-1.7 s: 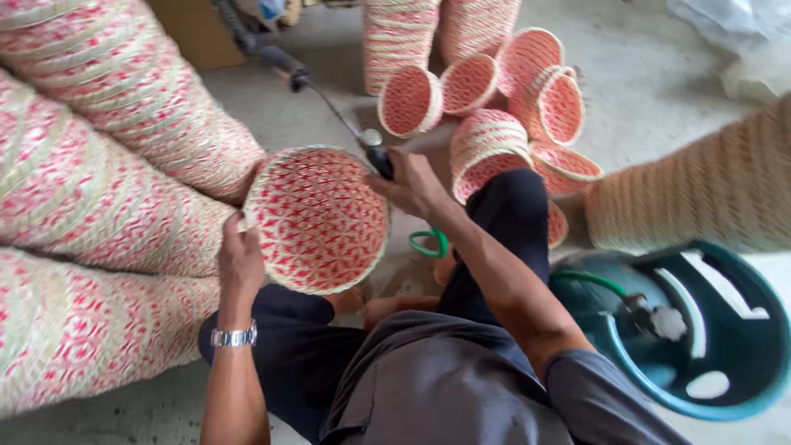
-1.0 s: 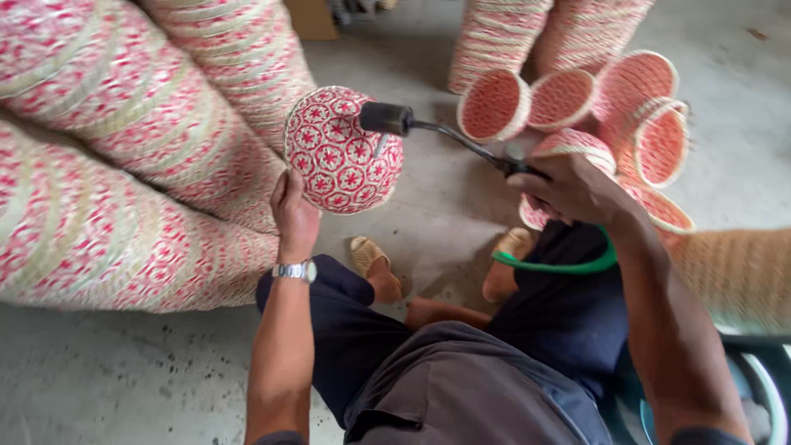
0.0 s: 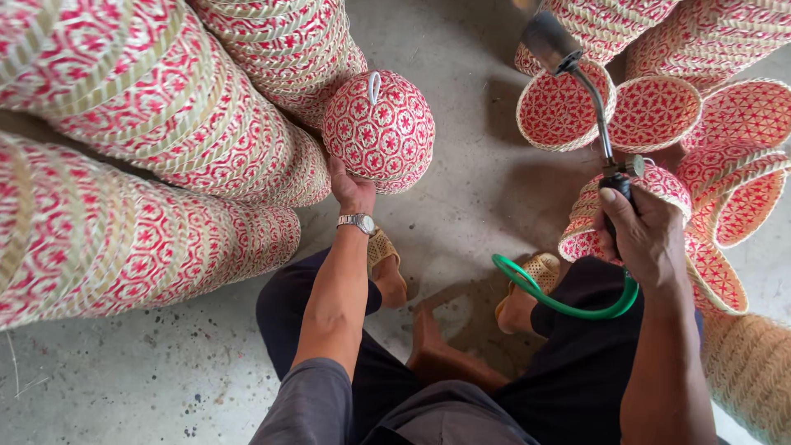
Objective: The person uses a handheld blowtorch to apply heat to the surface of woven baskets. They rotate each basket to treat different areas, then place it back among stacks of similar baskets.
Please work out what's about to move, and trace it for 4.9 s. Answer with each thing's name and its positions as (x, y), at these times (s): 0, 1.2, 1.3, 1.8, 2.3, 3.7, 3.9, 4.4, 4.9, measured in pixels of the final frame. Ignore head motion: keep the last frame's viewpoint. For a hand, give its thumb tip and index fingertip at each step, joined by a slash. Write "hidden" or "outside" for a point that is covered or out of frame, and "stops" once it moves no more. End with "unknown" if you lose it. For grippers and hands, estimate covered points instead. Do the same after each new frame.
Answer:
gas blowtorch with green hose: (598, 114) (542, 114) (538, 131) (535, 147) (513, 142) (513, 145) (512, 146) (516, 169) (639, 131)
red patterned woven basket: (377, 127) (397, 139) stops
left hand: (331, 156)/(336, 141) (467, 196)/(469, 184) (511, 221)/(521, 205) (515, 213)/(524, 209) (498, 202)/(505, 197) (494, 213)/(503, 205) (491, 216)/(501, 208) (523, 233)/(535, 223) (614, 215)/(615, 217)
right hand: (607, 190)/(601, 219) (526, 213)/(535, 193) (508, 218)/(531, 195) outside outside outside outside outside (602, 215)/(608, 206)

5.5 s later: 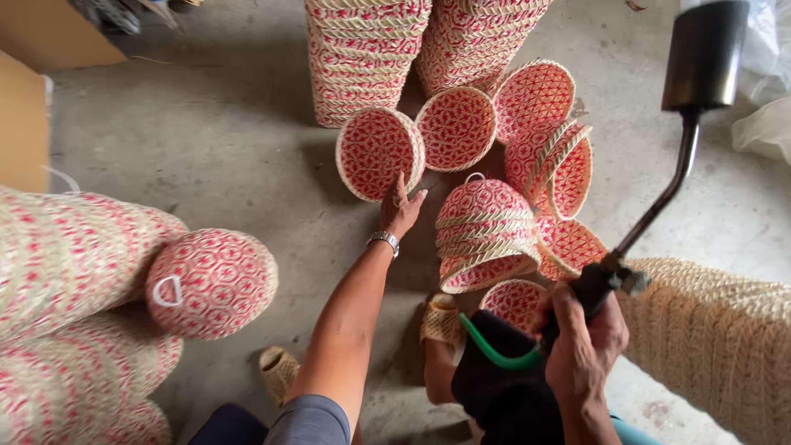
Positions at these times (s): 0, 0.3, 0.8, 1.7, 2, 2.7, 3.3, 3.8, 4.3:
gas blowtorch with green hose: (667, 198) (614, 177) (498, 203) (392, 305) (375, 388) outside outside outside outside
red patterned woven basket: (378, 155) (383, 177) (347, 310) outside outside outside (67, 432) outside outside
red patterned woven basket: (386, 158) (391, 181) (373, 292) (393, 374) stops
left hand: (424, 190)/(398, 170) (412, 219)/(405, 216) (368, 326)/(370, 334) outside/(314, 436) outside outside outside outside outside
right hand: (566, 286)/(561, 284) (553, 283)/(546, 278) (480, 307)/(484, 303) (409, 372)/(428, 363) (442, 442)/outside outside outside outside outside

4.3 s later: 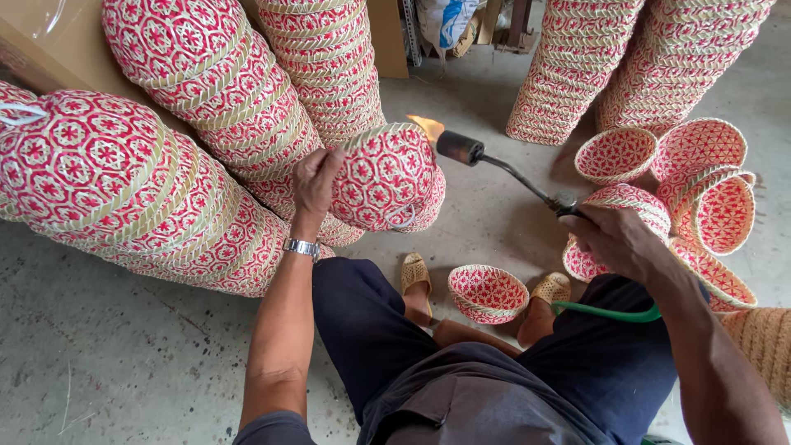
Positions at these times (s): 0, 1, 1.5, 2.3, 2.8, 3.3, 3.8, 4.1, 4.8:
gas blowtorch with green hose: (519, 179) (508, 212) (513, 178) (532, 208) (524, 180) (569, 118) (543, 130) (528, 141) (507, 148)
red patterned woven basket: (381, 177) (386, 168) (399, 167) (383, 154) (398, 156) (438, 172) (466, 207) (457, 215) (474, 221)
left hand: (337, 154)/(332, 178) (331, 171)/(335, 163) (356, 180)/(368, 174) (333, 180)/(344, 168) (392, 192)/(396, 181) (448, 248)/(457, 232) (487, 248)/(472, 208) (500, 266)/(474, 216) (511, 250)/(501, 217)
right hand: (565, 221)/(580, 235) (559, 245)/(569, 258) (558, 220)/(562, 219) (574, 233)/(592, 261) (576, 218)/(588, 229) (544, 195)/(566, 199) (531, 200)/(547, 203) (519, 212)/(537, 216) (518, 223)/(532, 216)

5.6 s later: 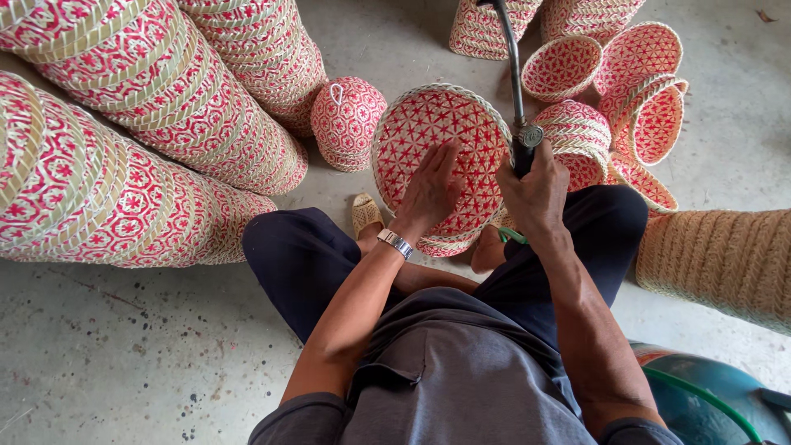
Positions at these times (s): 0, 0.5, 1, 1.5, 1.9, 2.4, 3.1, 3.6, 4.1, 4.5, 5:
gas blowtorch with green hose: (514, 80) (502, 78) (517, 56) (413, 147) (459, 127) (409, 153) (458, 125) (472, 84) (510, 51) (441, 145) (413, 176)
red patterned woven basket: (441, 162) (440, 172) (433, 164) (379, 127) (354, 127) (371, 108) (316, 102) (383, 119) (450, 169) (390, 131) (342, 106)
left hand: (457, 181)/(453, 139) (465, 188)/(459, 145) (378, 188)/(385, 172) (342, 166)/(329, 145) (313, 169)/(291, 132) (346, 164)/(330, 140) (307, 162)/(284, 143) (377, 180)/(368, 157) (380, 191)/(375, 163) (357, 180)/(356, 164) (338, 172)/(314, 155)
right hand: (506, 160)/(522, 152) (501, 156)/(520, 152) (515, 137)/(530, 136) (466, 191)/(470, 180) (498, 174)/(503, 168) (447, 186)/(457, 178) (504, 173)/(511, 173) (475, 163)/(494, 158) (513, 140)/(531, 137) (492, 189)/(494, 177) (460, 212)/(465, 192)

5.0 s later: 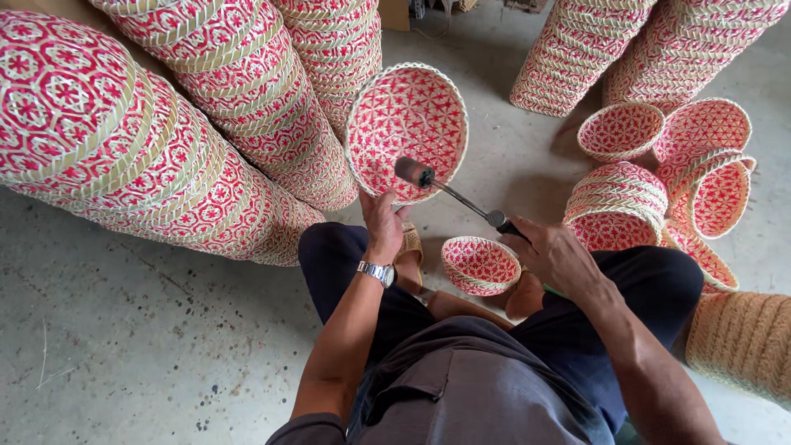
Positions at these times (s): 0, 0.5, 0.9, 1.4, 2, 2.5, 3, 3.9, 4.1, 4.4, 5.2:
gas blowtorch with green hose: (465, 201) (481, 209) (515, 165) (518, 172) (537, 162) (487, 191) (557, 178) (517, 155) (510, 199) (531, 151) (555, 97)
red patterned woven basket: (407, 133) (368, 125) (381, 129) (383, 116) (409, 146) (442, 147) (403, 148) (385, 150) (370, 142) (380, 145) (390, 121)
left hand: (392, 190)/(373, 172) (369, 184)/(344, 173) (364, 180)/(344, 166) (353, 160)/(344, 149) (358, 150)/(354, 159) (387, 143)/(381, 156) (355, 110)/(359, 86) (339, 135)/(340, 118) (312, 146)/(313, 129) (324, 161)/(325, 146) (361, 141)/(341, 144)
right hand: (505, 241)/(511, 224) (527, 250)/(530, 231) (544, 220)/(553, 214) (550, 224)/(552, 225) (568, 203)/(575, 226) (528, 225)/(532, 215) (609, 234)/(608, 264) (563, 199)/(568, 226) (555, 230)/(558, 253) (568, 203)/(562, 220) (575, 147)/(566, 157)

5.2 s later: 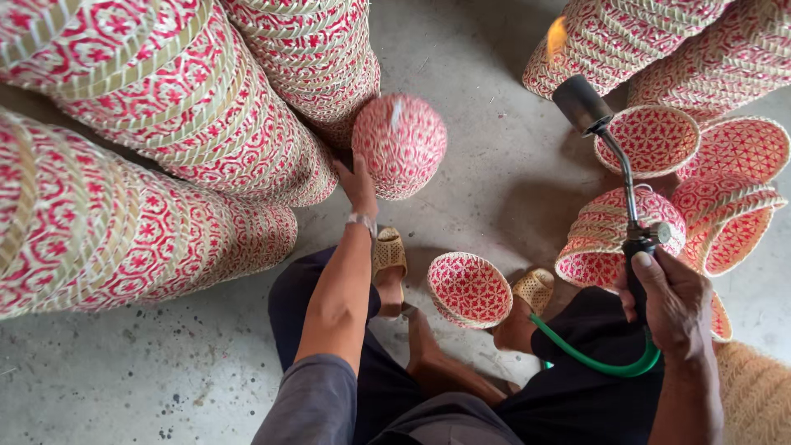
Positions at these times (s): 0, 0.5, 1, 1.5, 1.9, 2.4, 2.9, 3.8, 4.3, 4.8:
gas blowtorch with green hose: (624, 173) (594, 140) (610, 144) (582, 183) (567, 254) (539, 294) (587, 287) (550, 277) (590, 274) (563, 295)
red patterned woven basket: (468, 289) (468, 289) (459, 299) (446, 187) (384, 167) (371, 145) (366, 148) (396, 195) (396, 195) (369, 175)
left hand: (361, 151)/(337, 149) (410, 168)/(374, 121) (454, 334)/(461, 323) (422, 189)/(418, 194) (302, 168)/(314, 184) (281, 192)/(316, 161) (254, 182)/(293, 149) (337, 194)/(331, 224) (327, 204)/(333, 233) (278, 217)/(305, 195)
right hand: (639, 252)/(622, 256) (608, 202)/(595, 217) (607, 209)/(598, 218) (610, 248)/(610, 271) (629, 319)/(628, 340) (599, 361)/(608, 382) (643, 364)/(640, 391) (619, 351)/(626, 357) (641, 350)/(643, 357) (620, 349)/(622, 362)

